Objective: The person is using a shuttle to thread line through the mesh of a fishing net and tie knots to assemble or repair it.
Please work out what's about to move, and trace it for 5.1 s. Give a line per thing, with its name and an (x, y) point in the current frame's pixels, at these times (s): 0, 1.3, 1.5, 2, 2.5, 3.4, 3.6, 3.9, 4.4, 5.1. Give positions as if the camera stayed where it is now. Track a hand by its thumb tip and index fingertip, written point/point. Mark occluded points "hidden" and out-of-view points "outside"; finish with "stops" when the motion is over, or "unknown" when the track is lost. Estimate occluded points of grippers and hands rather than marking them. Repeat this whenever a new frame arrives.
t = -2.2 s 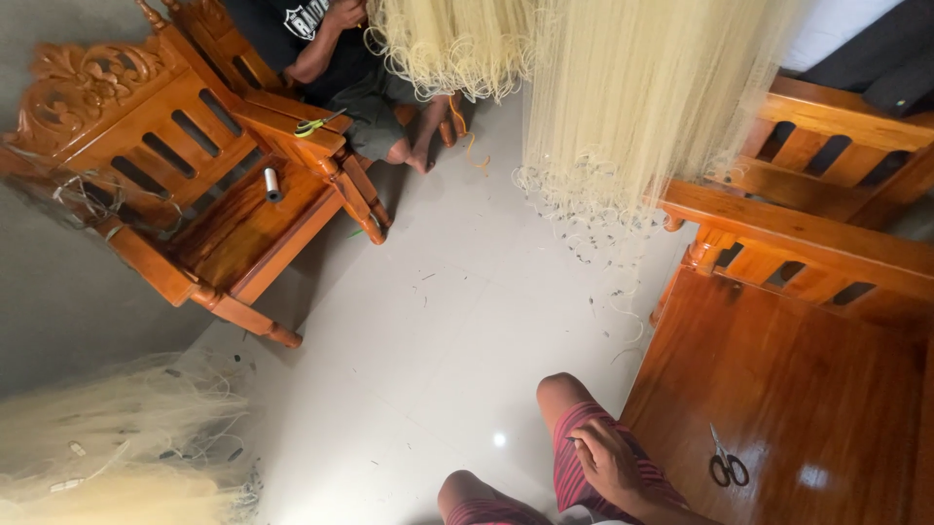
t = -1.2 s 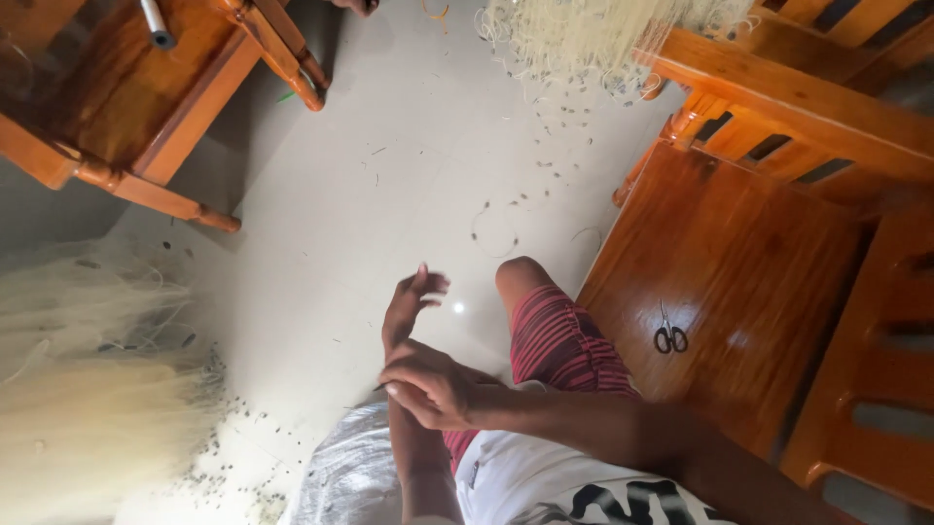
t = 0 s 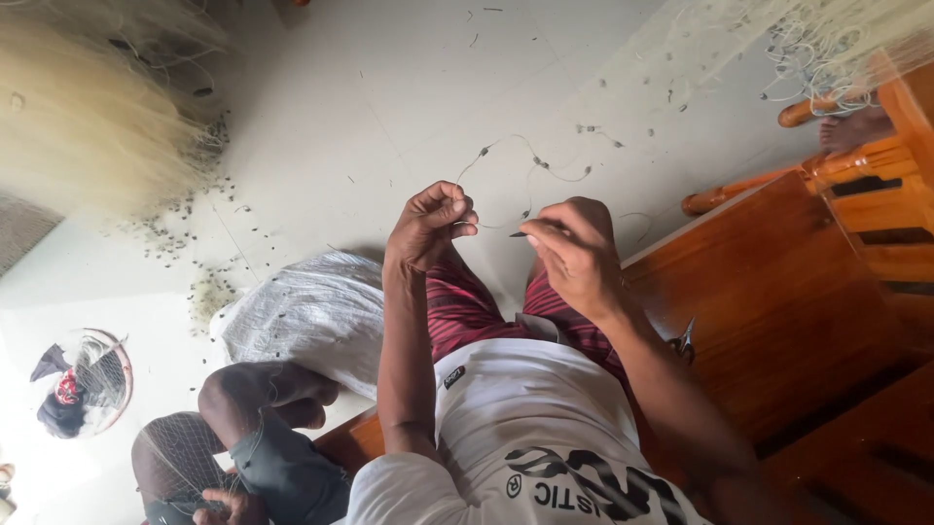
dark netting shuttle: (528, 232) (500, 251) (493, 323) (585, 301) (718, 271) (534, 246) (506, 243) (498, 236) (502, 242) (544, 264)
pale fishing net with sinker line: (642, 95) (658, 114) (652, 105) (628, 110) (634, 123) (628, 137) (614, 135) (610, 134) (633, 134) (599, 132)
left hand: (464, 206)/(462, 202) (493, 222)/(490, 216) (481, 219)/(478, 214) (464, 218)/(452, 210) (466, 233)/(450, 220) (449, 229)/(437, 225) (464, 223)/(457, 214) (464, 224)/(457, 215) (478, 220)/(471, 215) (465, 237)/(455, 222)
right hand: (534, 234)/(522, 228) (487, 258)/(481, 251) (493, 352)/(480, 345) (533, 392)/(527, 395) (715, 279)/(717, 266) (480, 218)/(467, 224) (519, 237)/(493, 244) (504, 231)/(485, 231) (481, 252)/(463, 237) (528, 263)/(523, 248)

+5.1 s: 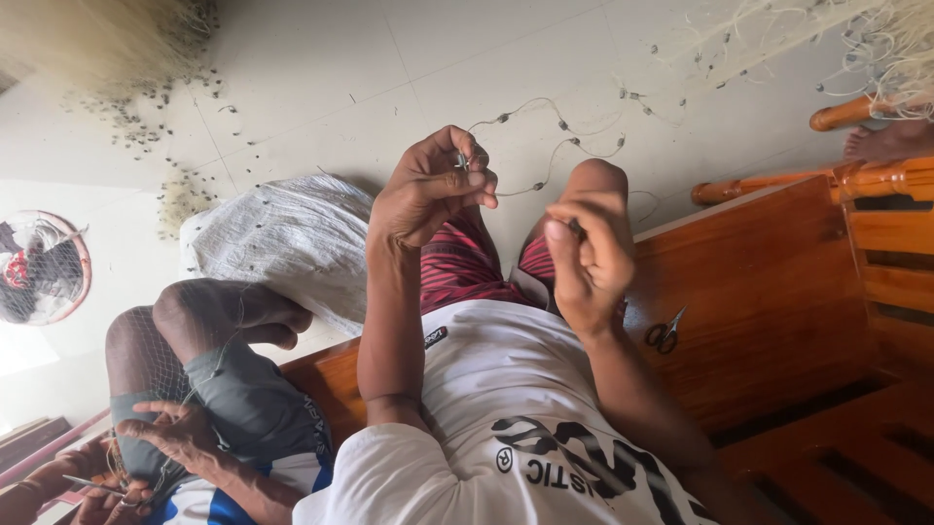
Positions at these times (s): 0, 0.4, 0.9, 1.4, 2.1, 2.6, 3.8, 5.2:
dark netting shuttle: (572, 226) (551, 219) (594, 198) (612, 191) (617, 188) (624, 205) (551, 295) (579, 272)
pale fishing net with sinker line: (693, 73) (686, 74) (690, 80) (662, 83) (669, 111) (681, 116) (651, 116) (636, 161)
left hand: (484, 181)/(475, 162) (485, 181)/(476, 159) (484, 179)/(474, 155) (487, 179)/(478, 158) (495, 206)/(495, 171) (491, 224)/(501, 186) (485, 220)/(490, 184) (481, 244)/(502, 203)
right hand: (555, 222)/(551, 204) (525, 216)/(523, 215) (561, 195)/(559, 197) (578, 186)/(575, 187) (580, 183)/(579, 186) (588, 198)/(588, 198) (515, 285)/(510, 287) (555, 278)/(545, 273)

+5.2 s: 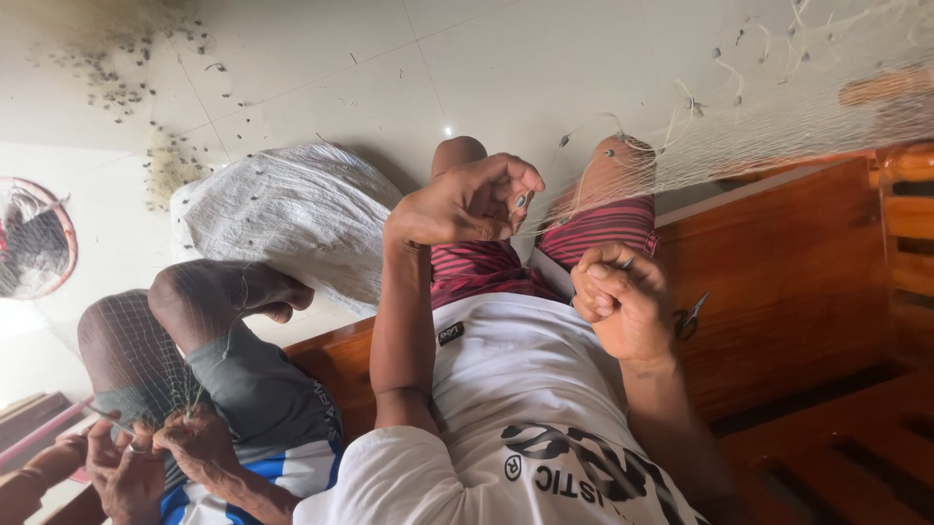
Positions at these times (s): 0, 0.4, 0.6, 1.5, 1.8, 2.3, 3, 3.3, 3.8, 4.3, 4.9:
dark netting shuttle: (622, 267) (590, 318) (576, 326) (549, 322) (526, 313) (520, 309) (543, 271) (534, 279) (523, 283) (481, 338) (482, 362)
pale fishing net with sinker line: (700, 146) (648, 194) (650, 182) (692, 183) (705, 185) (704, 198) (641, 214) (633, 215) (648, 228) (647, 222) (652, 215)
left hand: (513, 234)/(540, 189) (486, 258)/(502, 217) (485, 255)/(496, 223) (529, 253)/(543, 210) (531, 242)/(542, 183) (532, 269)/(534, 264) (511, 260)/(511, 260) (508, 259)/(510, 257) (529, 267)/(533, 263) (524, 263)/(529, 263) (505, 268)/(521, 256)
right hand: (594, 273)/(582, 266) (563, 323)/(552, 315) (553, 329)/(540, 320) (516, 310)/(508, 292) (497, 293)/(488, 277) (484, 311)/(482, 273) (554, 277)/(542, 258) (540, 283)/(536, 274) (542, 292)/(534, 282) (469, 365)/(460, 364) (480, 363)/(477, 352)

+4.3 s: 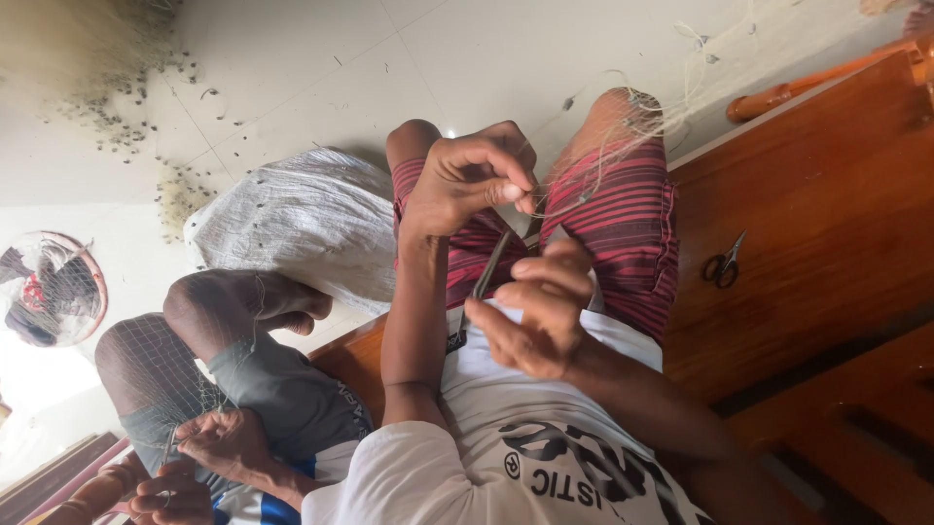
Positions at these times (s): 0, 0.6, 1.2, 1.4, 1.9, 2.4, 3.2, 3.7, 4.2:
dark netting shuttle: (486, 277) (493, 307) (592, 270) (633, 255) (607, 244) (582, 225) (549, 200) (545, 201) (525, 214)
pale fishing net with sinker line: (657, 114) (660, 99) (647, 98) (647, 98) (642, 100) (637, 96) (636, 102) (639, 110) (647, 115)
left hand: (525, 193)/(529, 191) (503, 198)/(518, 182) (521, 196)/(526, 170) (522, 195)/(527, 168) (512, 185)/(521, 163) (503, 179)/(512, 164) (506, 184)/(510, 175) (518, 188)/(525, 179) (523, 192)/(530, 186)
right hand: (477, 309)/(466, 309) (491, 309)/(484, 297) (558, 295)/(548, 277) (650, 276)/(642, 259) (597, 240)/(590, 230) (543, 295)/(529, 284) (559, 208)/(544, 196) (552, 204)/(534, 190) (538, 221)/(538, 206)

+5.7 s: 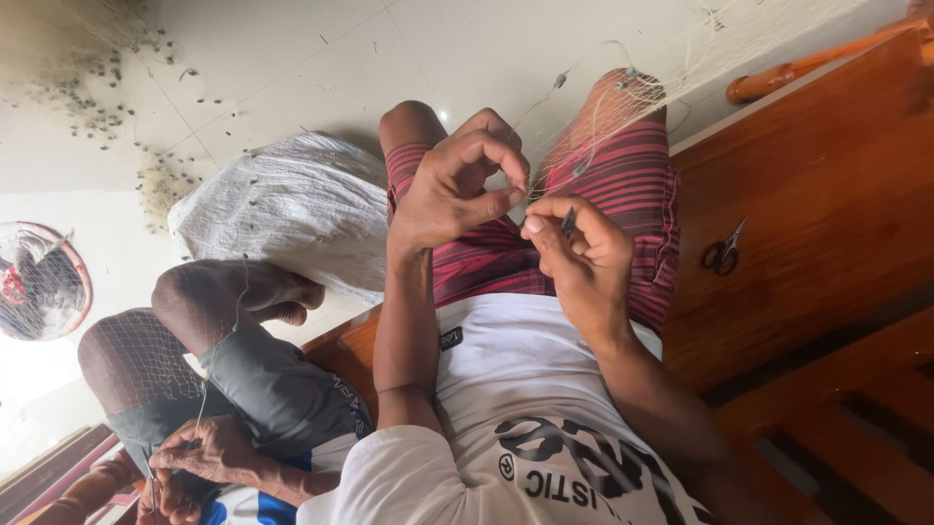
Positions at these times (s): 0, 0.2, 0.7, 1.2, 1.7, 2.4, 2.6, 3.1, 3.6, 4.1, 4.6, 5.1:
dark netting shuttle: (568, 223) (569, 218) (541, 235) (540, 244) (554, 220) (575, 234) (557, 244) (555, 233) (559, 252) (566, 230) (564, 226) (578, 228)
pale fishing net with sinker line: (657, 90) (646, 93) (631, 92) (630, 95) (638, 94) (634, 96) (629, 96) (632, 106) (627, 101) (634, 105) (635, 104) (629, 99)
left hand: (524, 197)/(526, 173) (517, 194)/(521, 174) (506, 195)/(509, 175) (500, 196)/(502, 180) (505, 199)/(505, 179) (505, 199)/(501, 184) (506, 203)/(502, 191) (506, 208)/(505, 197) (506, 205)/(504, 197) (514, 206)/(514, 202) (513, 202)/(512, 201) (509, 199)/(510, 195)
right hand: (534, 219)/(533, 210) (531, 217)/(530, 207) (510, 226)/(508, 219) (509, 232)/(505, 228) (510, 204)/(516, 185) (532, 210)/(548, 192) (516, 211)/(519, 206) (511, 204)/(516, 200) (520, 216)/(520, 209) (525, 199)/(526, 196) (526, 201)/(524, 201) (532, 203)/(535, 197)

